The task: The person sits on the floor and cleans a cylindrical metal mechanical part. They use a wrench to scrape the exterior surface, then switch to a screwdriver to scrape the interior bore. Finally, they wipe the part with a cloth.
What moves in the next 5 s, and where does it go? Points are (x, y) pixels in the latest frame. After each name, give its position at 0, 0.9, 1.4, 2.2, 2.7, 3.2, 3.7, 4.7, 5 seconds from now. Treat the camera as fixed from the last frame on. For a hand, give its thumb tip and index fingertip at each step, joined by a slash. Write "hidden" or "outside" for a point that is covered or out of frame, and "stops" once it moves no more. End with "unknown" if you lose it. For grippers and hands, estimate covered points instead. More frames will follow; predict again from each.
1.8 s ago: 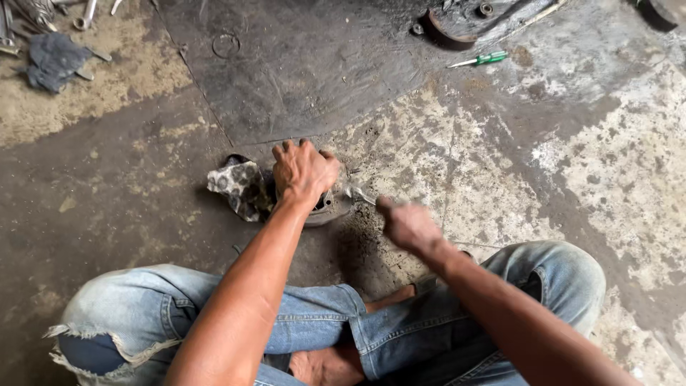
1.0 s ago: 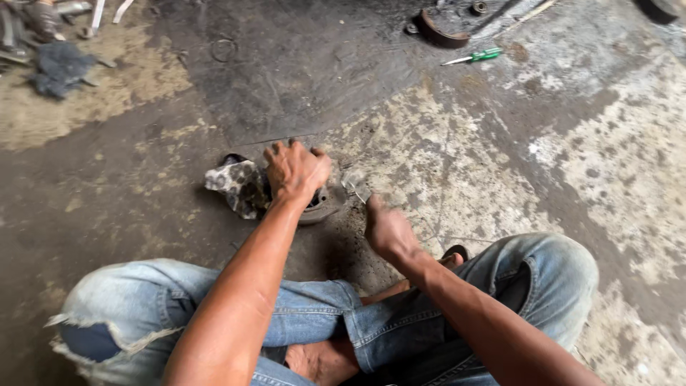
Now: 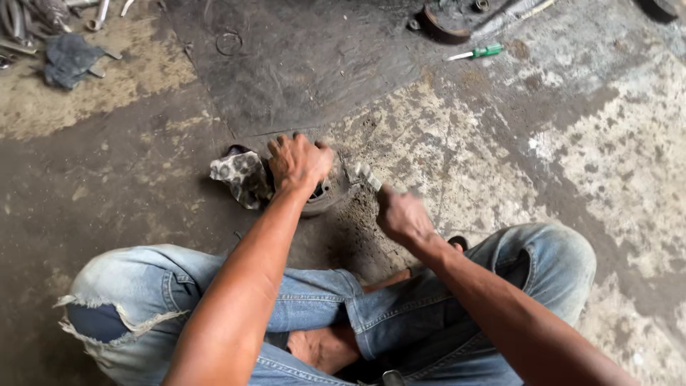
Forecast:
silver open-ended wrench: (376, 187) (379, 184) (372, 202) (399, 175) stops
dirty patterned cloth: (242, 177) (242, 177) (242, 177) (259, 191) (353, 73) (343, 125) (336, 127) (302, 215) (376, 142)
left hand: (321, 153)/(312, 168) (318, 151)/(309, 166) (327, 149)/(317, 166) (241, 184)/(239, 182) (302, 107)/(279, 116) (307, 124)/(281, 114) (309, 147)/(284, 125) (321, 136)/(303, 123) (316, 131)/(302, 114)
right hand: (388, 202)/(385, 207) (388, 203)/(387, 209) (376, 211)/(381, 228) (398, 178)/(393, 174) (341, 82)/(339, 78) (350, 138)/(346, 130) (345, 158)/(351, 149) (308, 229)/(291, 214) (393, 166)/(365, 165)

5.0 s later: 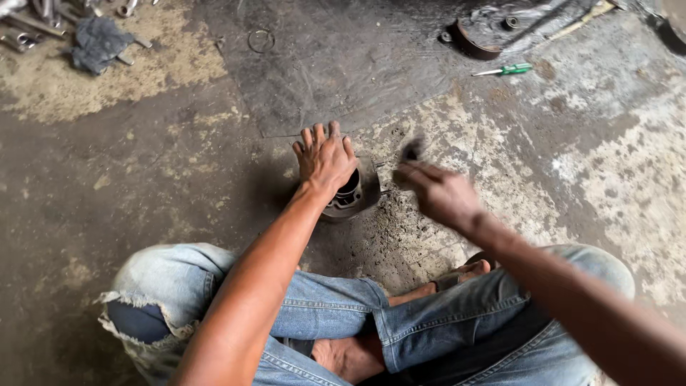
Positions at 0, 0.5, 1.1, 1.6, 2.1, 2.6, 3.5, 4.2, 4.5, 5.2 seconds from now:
finned metal engine cylinder: (346, 190) (343, 191) (343, 191) (343, 191) (343, 191) (343, 191) (343, 191) (349, 187) (327, 182) (342, 186)
dirty patterned cloth: (412, 159) (371, 183) (306, 180) (304, 218) (336, 135) (298, 183) (346, 155) (374, 162) (410, 175) (383, 173)
left hand: (346, 141)/(332, 122) (345, 144)/(326, 134) (321, 134)/(294, 120) (342, 140)/(318, 125) (308, 116)/(298, 120) (305, 112)/(295, 113) (328, 134)/(311, 127) (366, 185)/(358, 153) (397, 195)/(369, 200) (361, 189)/(328, 160)
right hand: (424, 182)/(394, 179) (387, 206)/(381, 200) (309, 212)/(299, 187) (330, 230)/(304, 209) (337, 172)/(332, 165) (310, 184)/(304, 167) (350, 158)/(351, 160) (373, 178)/(363, 160) (405, 170)/(393, 162) (385, 177)/(382, 167)

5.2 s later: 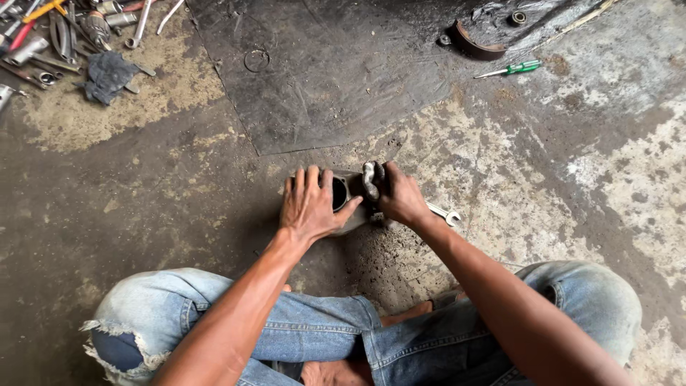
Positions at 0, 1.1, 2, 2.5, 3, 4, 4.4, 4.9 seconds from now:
finned metal engine cylinder: (337, 200) (295, 168) (310, 185) (307, 184) (294, 190) (305, 183) (315, 187) (318, 192)
dirty patterned cloth: (373, 188) (226, 208) (235, 172) (445, 229) (451, 213) stops
green-handled screwdriver: (510, 70) (510, 70) (510, 70) (510, 70) (510, 70) (474, 132) (416, 106) (374, 93)
left hand: (356, 202)/(323, 174) (271, 145)/(297, 151) (284, 146)/(309, 153) (281, 148)/(306, 155) (270, 156)/(295, 161) (286, 146)/(311, 152) (294, 146)/(319, 153) (294, 151)/(319, 157)
right hand: (383, 188)/(381, 177) (316, 222)/(298, 205) (359, 165)/(344, 138) (456, 212)/(448, 200) (508, 96)/(503, 73) (473, 127)/(467, 128) (406, 124)/(403, 123) (360, 132)/(364, 125)

